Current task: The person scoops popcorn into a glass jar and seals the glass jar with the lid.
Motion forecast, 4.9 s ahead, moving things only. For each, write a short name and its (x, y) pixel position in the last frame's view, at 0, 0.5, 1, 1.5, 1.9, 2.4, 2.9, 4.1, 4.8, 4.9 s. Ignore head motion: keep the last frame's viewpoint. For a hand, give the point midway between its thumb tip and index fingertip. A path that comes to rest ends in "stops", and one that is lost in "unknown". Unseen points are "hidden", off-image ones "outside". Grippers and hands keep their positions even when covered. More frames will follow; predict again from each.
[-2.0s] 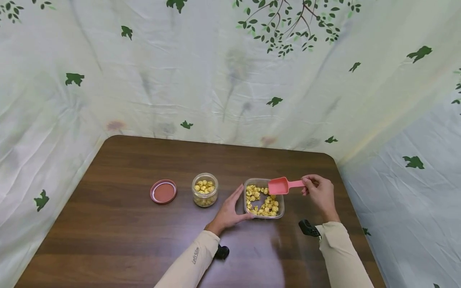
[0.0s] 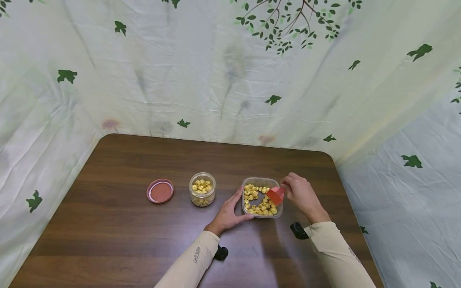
pink plastic scoop: (276, 195) (276, 196) (276, 199) (273, 204) (271, 205) (266, 207) (266, 208) (266, 206) stops
right hand: (275, 186) (274, 187) (274, 189) (280, 192) (283, 197) (277, 203) stops

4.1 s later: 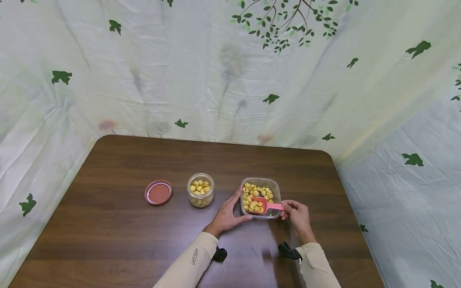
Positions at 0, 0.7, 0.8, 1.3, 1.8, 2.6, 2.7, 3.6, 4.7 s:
pink plastic scoop: (264, 206) (266, 203) (266, 203) (266, 200) (269, 195) (271, 184) (271, 182) (254, 177) (230, 176)
right hand: (275, 203) (277, 203) (277, 203) (279, 202) (282, 197) (286, 185) (285, 183) (269, 177) (245, 173)

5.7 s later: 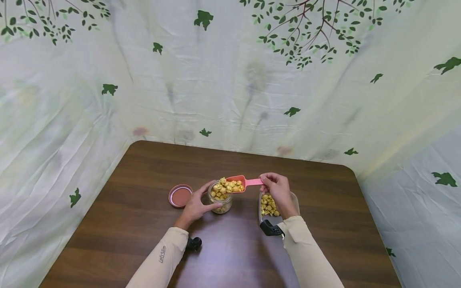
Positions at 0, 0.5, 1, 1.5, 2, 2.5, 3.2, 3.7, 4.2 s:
pink plastic scoop: (239, 183) (238, 183) (236, 183) (239, 183) (248, 180) (268, 178) (288, 187) (294, 195) (293, 200)
left hand: (211, 192) (212, 192) (212, 193) (212, 192) (210, 189) (223, 187) (253, 201) (256, 207) (256, 211)
right hand: (254, 177) (251, 175) (250, 176) (256, 177) (267, 177) (287, 178) (307, 187) (313, 194) (310, 197)

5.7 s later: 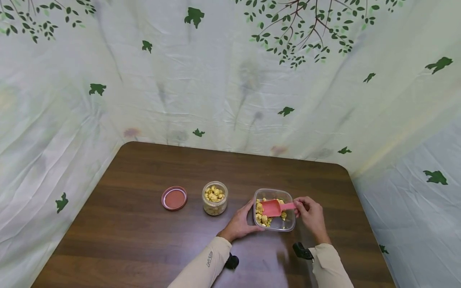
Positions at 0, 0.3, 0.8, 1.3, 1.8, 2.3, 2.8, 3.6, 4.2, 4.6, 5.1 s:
pink plastic scoop: (274, 208) (276, 213) (283, 210) (280, 217) (274, 216) (272, 214) (273, 214) (276, 212) (280, 206) (275, 210) (274, 213)

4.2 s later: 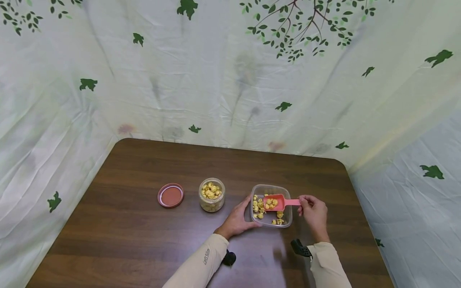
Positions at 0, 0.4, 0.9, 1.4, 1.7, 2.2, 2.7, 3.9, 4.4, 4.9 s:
pink plastic scoop: (277, 202) (272, 206) (271, 209) (270, 213) (269, 212) (269, 210) (271, 208) (275, 196) (268, 189) (255, 182)
left hand: (250, 208) (250, 208) (250, 208) (250, 208) (250, 208) (250, 208) (250, 208) (239, 209) (239, 200) (216, 181)
right hand: (292, 198) (285, 200) (285, 202) (283, 206) (283, 205) (285, 205) (285, 206) (291, 196) (285, 188) (272, 181)

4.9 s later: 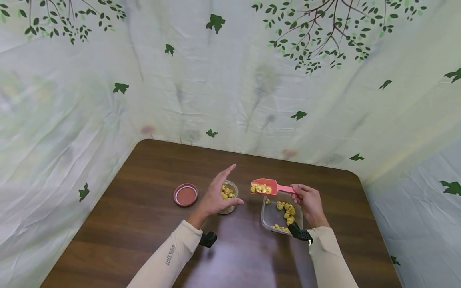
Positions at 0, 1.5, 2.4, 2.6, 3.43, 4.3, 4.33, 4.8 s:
pink plastic scoop: (269, 186) (249, 182) (244, 183) (242, 183) (243, 182) (246, 182) (246, 182) (249, 181)
left hand: (233, 182) (217, 191) stops
right hand: (286, 186) (266, 179) (260, 177) (257, 176) (253, 177) (259, 177) (260, 177) (265, 177)

